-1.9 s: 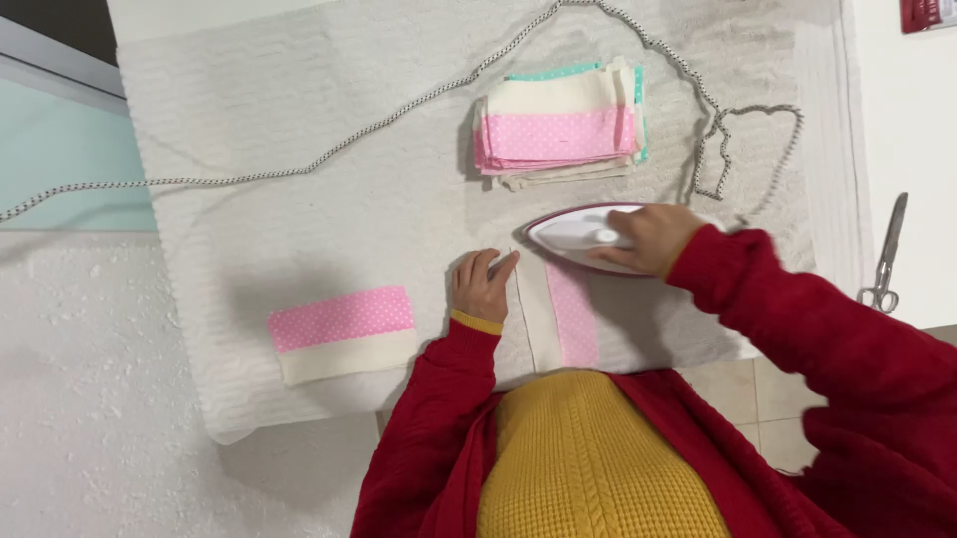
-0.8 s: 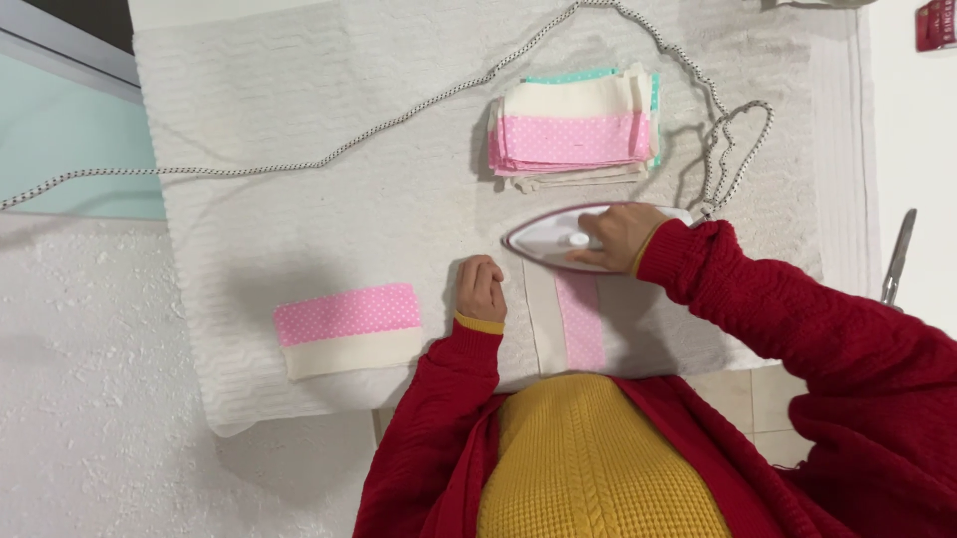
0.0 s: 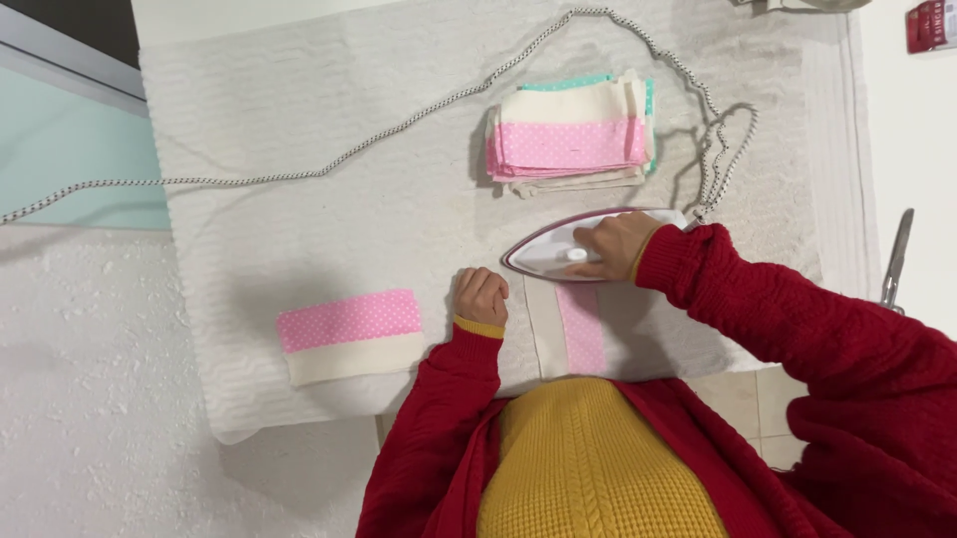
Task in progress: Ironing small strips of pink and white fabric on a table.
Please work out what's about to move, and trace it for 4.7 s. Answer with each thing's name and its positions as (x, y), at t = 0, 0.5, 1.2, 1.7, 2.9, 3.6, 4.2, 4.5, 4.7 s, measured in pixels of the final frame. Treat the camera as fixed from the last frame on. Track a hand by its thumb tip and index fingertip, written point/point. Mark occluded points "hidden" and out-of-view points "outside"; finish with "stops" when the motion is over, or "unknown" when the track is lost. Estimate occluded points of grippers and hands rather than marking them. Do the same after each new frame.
white and maroon iron: (591, 247) (591, 245) (600, 246) (673, 271) (723, 286) stops
left hand: (494, 285)/(498, 296) (496, 286)/(499, 296) (498, 278)/(517, 263) (548, 255)/(547, 242) (554, 377)/(545, 352) (538, 266)/(534, 250) (535, 273)/(537, 263) stops
right hand: (569, 276)/(591, 249) (565, 271)/(581, 240) (573, 262)/(600, 241) (650, 272)/(679, 265) (552, 273)/(553, 249) (547, 266)/(547, 256) (551, 265)/(546, 254) (549, 266)/(553, 258) (554, 268)/(556, 260)

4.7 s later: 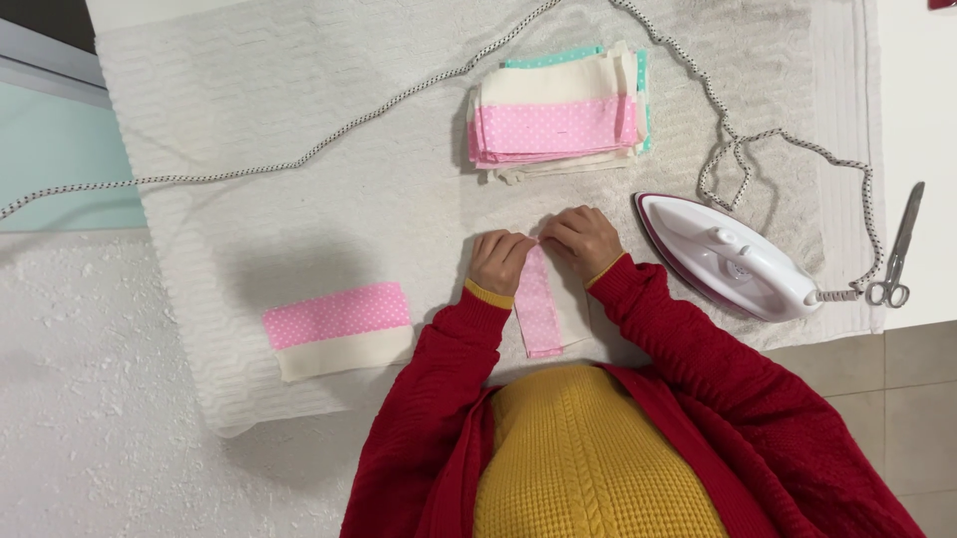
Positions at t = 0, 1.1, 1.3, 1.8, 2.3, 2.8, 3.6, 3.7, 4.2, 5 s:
white and maroon iron: (727, 257) (727, 257) (727, 257) (681, 258) (631, 249) (608, 236) (577, 233) (576, 228) (618, 234) (597, 234)
left hand: (527, 248)/(530, 238) (522, 255)/(539, 238) (511, 259)/(544, 237) (508, 258)/(548, 234) (510, 265)/(524, 240) (496, 263)/(505, 246) (465, 272)/(477, 260) (464, 273)/(474, 258) (477, 272)/(490, 244) (475, 272)/(491, 248)
right hand: (547, 241)/(549, 233) (573, 242)/(563, 232) (604, 243)/(595, 229) (669, 259)/(693, 240) (615, 263)/(644, 236) (593, 256)/(612, 224) (558, 260)/(586, 237) (558, 257)/(583, 231) (607, 259)/(622, 228) (580, 256)/(603, 234)

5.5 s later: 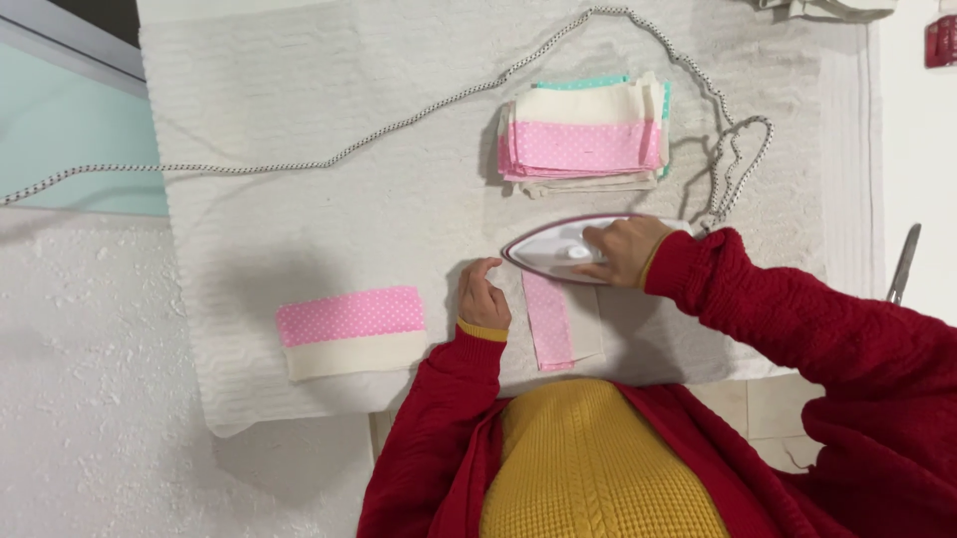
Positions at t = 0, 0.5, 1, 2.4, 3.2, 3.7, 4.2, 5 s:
white and maroon iron: (594, 251) (593, 249) (597, 249) (705, 262) stops
pink and white fabric strip: (562, 315) (562, 315) (562, 315) (563, 221) (570, 112) stops
pink and white fabric strip: (353, 333) (353, 333) (353, 333) (353, 333) (301, 328) (307, 335) (336, 345) (551, 294)
left hand: (485, 285)/(490, 258) (485, 286)/(489, 259) (486, 281)/(493, 258) (541, 168)/(527, 137) (408, 315)/(378, 314) (382, 327)/(377, 321) (364, 346)/(370, 340) (518, 211)/(518, 205)
right hand: (575, 276)/(599, 252) (577, 277)/(599, 255) (581, 275)/(605, 259) (586, 266)/(597, 197) (581, 246)/(586, 218) (569, 292)/(565, 273) (506, 338)/(497, 296) (555, 308)/(563, 290)

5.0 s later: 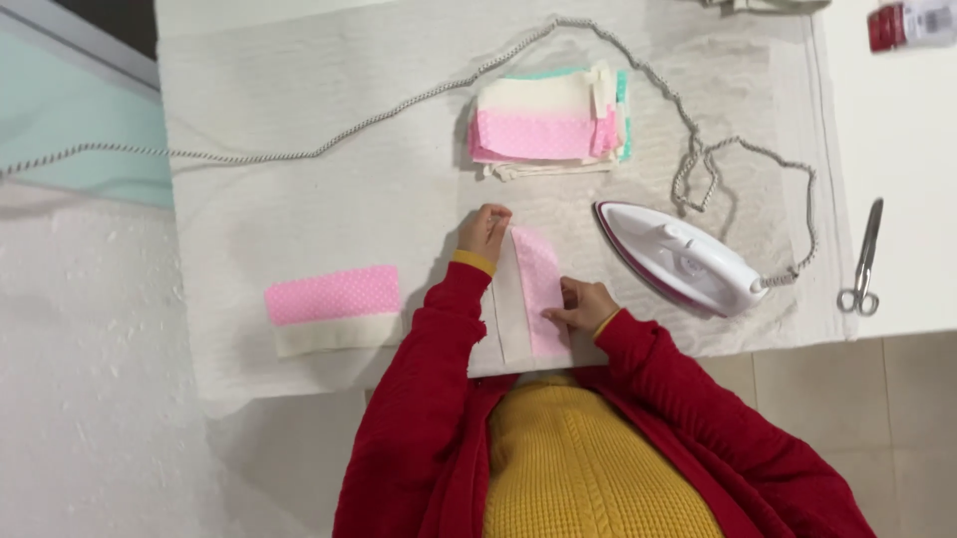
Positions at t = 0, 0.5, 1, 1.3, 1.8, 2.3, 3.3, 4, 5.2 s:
white and maroon iron: (680, 259) (680, 259) (680, 259) (680, 259) (680, 259) (680, 259) (680, 259) (632, 250) (595, 227)
pink and white fabric strip: (529, 293) (536, 277) (528, 271) (530, 261) (540, 261) (539, 267) (540, 273) (538, 277) (531, 285)
left hand: (505, 219)/(506, 213) (520, 240)/(520, 200) (511, 228)/(511, 205) (507, 224)/(511, 216) (514, 250)/(528, 230) (530, 259)/(527, 225) (554, 260)/(543, 218) (550, 259)/(538, 219) (521, 265)/(507, 238)
right hand: (544, 312)/(554, 295) (549, 234)/(554, 201) (529, 226)/(534, 216) (534, 223)/(533, 214) (532, 223)/(534, 214) (553, 229)/(540, 214) (625, 214)/(625, 200) (612, 247)/(642, 237) (570, 233)/(593, 214)

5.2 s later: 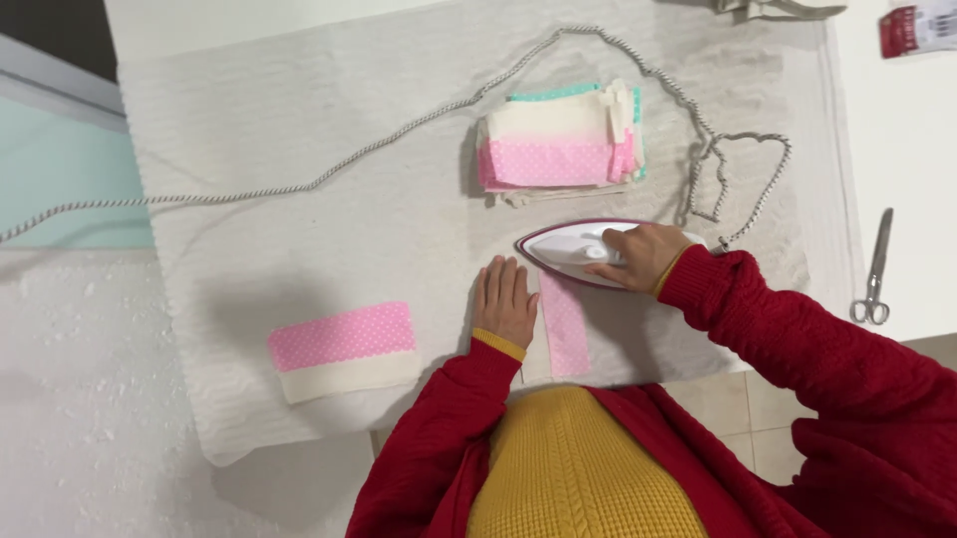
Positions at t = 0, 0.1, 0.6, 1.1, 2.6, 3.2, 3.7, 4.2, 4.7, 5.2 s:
white and maroon iron: (609, 254) (606, 255) (590, 255) (584, 256) (670, 276) (707, 278) stops
pink and white fabric strip: (549, 320) (551, 321) (557, 323) (557, 323) (554, 312) (557, 293) (540, 306) (551, 308) stops
left hand: (534, 296)/(519, 268) (529, 297)/(514, 269) (512, 294)/(501, 270) (513, 294)/(501, 273) (547, 253)/(545, 246) (542, 267)/(535, 246) (531, 368)/(521, 334) (519, 279)/(507, 255) (530, 251)/(531, 243) (524, 264)/(532, 251)
right hand: (589, 269)/(610, 245) (586, 270)/(609, 247) (572, 267)/(588, 240) (565, 276)/(582, 249) (655, 285)/(688, 278) (562, 333)/(560, 283) (550, 265)/(556, 244) (543, 261)/(548, 243) (554, 246)/(558, 240) (566, 259)/(559, 251)

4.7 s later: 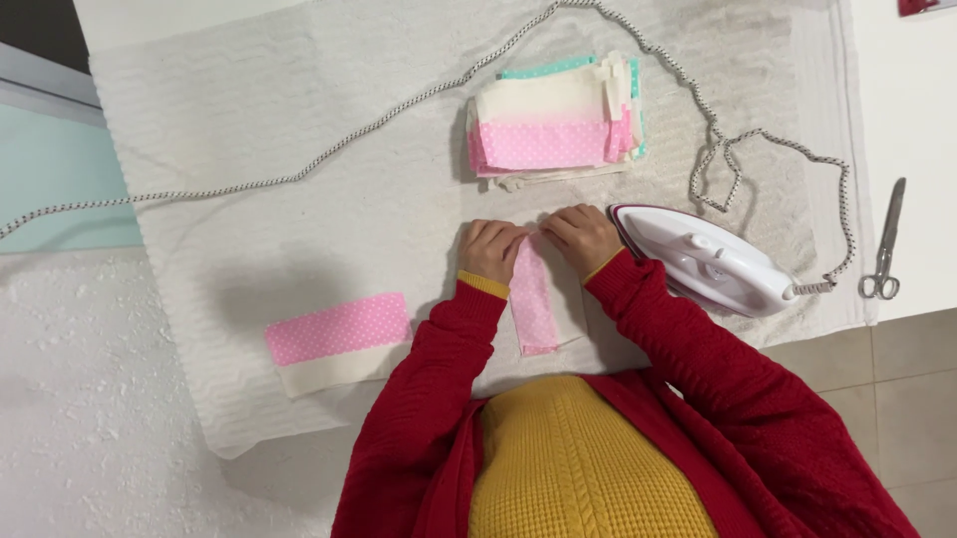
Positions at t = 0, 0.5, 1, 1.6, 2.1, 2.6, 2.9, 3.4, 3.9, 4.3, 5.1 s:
white and maroon iron: (703, 260) (703, 260) (703, 260) (703, 260) (658, 257) (640, 240) (649, 239) (604, 233) (572, 224) (603, 233) (601, 221)
left hand: (522, 238)/(523, 230) (516, 252)/(524, 238) (517, 257)/(528, 238) (533, 263)/(542, 233) (535, 262)/(541, 231) (532, 264)/(533, 233) (531, 263)/(535, 235) (515, 266)/(512, 248) (466, 267)/(463, 254) (484, 253)/(472, 229) (490, 243)/(495, 234)
right hand: (546, 232)/(550, 226) (559, 245)/(551, 237) (564, 244)/(546, 231) (595, 237)/(580, 225) (645, 259)/(671, 238) (617, 254)/(646, 233) (628, 251)/(658, 229) (577, 250)/(599, 222) (547, 247)/(574, 226) (579, 254)/(597, 227) (578, 245)/(602, 220)

